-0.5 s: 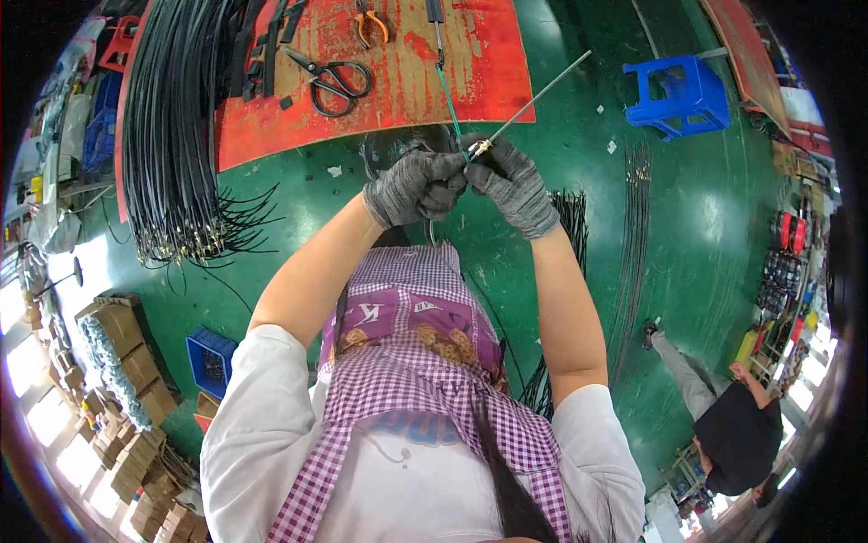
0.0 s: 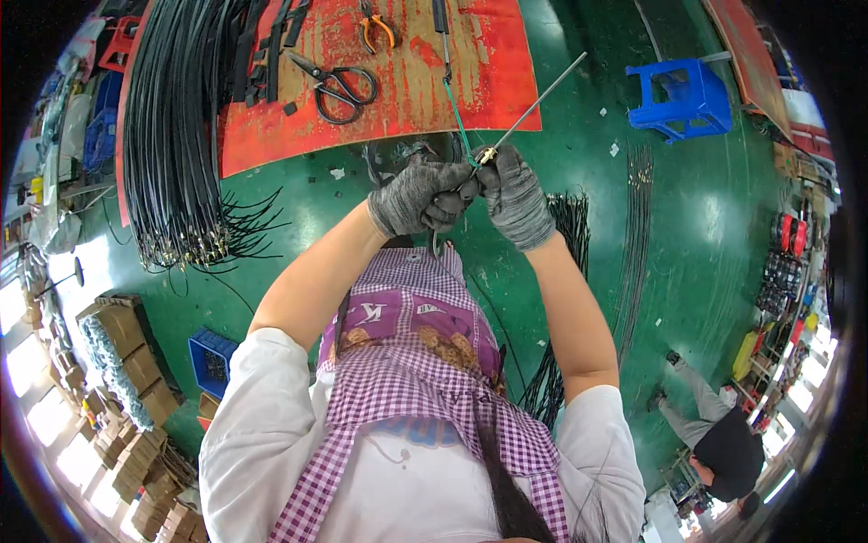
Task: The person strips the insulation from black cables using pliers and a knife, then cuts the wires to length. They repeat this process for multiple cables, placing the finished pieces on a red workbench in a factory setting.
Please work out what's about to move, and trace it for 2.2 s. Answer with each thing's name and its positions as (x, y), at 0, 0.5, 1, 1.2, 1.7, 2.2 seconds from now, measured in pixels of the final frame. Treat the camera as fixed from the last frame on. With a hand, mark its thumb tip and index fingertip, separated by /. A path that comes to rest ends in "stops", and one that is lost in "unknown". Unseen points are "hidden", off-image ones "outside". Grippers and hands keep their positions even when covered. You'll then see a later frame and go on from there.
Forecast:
black cable with brass fitting and metal rod end: (488, 156) (503, 197) (482, 206) (470, 189) (458, 127) (458, 125)
green pull cord: (458, 119) (476, 133) (461, 148) (428, 152) (411, 124) (417, 101)
black sleeve tube: (439, 15) (439, 15) (439, 1) (442, 6) outside outside
left hand: (463, 166)/(463, 193) (453, 224)/(475, 221) (451, 5)/(458, 15) (449, 1)/(452, 17) stops
right hand: (482, 176)/(482, 154) (492, 204)/(477, 181) (489, 214)/(476, 240) (476, 195)/(459, 215) (462, 133)/(448, 150) (463, 132)/(447, 147)

